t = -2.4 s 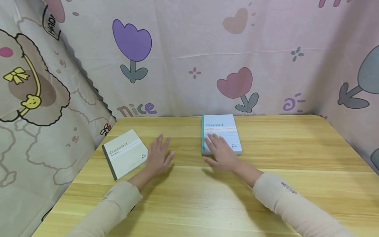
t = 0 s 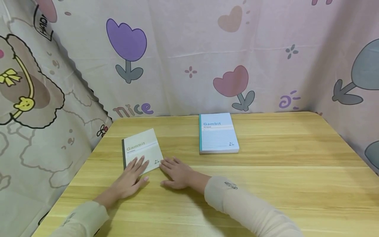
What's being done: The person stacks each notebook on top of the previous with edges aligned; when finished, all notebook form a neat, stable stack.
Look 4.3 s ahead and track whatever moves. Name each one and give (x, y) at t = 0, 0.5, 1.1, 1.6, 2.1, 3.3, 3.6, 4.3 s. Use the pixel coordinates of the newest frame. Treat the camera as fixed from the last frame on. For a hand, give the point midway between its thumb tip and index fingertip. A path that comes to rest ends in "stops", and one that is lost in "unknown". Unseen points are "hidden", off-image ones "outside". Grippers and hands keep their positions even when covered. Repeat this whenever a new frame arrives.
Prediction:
cream notebook with dark spine: (143, 151) (151, 150) (160, 150) (167, 151) (173, 154) stops
left hand: (143, 171) (150, 170) (158, 170) (165, 172) (173, 176) (160, 166) (157, 166) (152, 163)

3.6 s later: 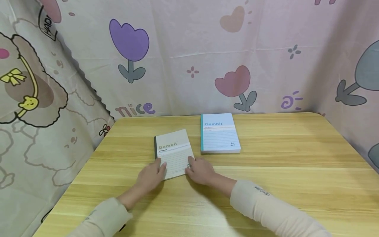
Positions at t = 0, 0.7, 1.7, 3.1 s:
cream notebook with dark spine: (175, 153) (175, 151) (187, 138) (216, 128)
left hand: (159, 166) (154, 162) (167, 149) (197, 135)
right hand: (185, 169) (188, 157) (202, 147) (229, 138)

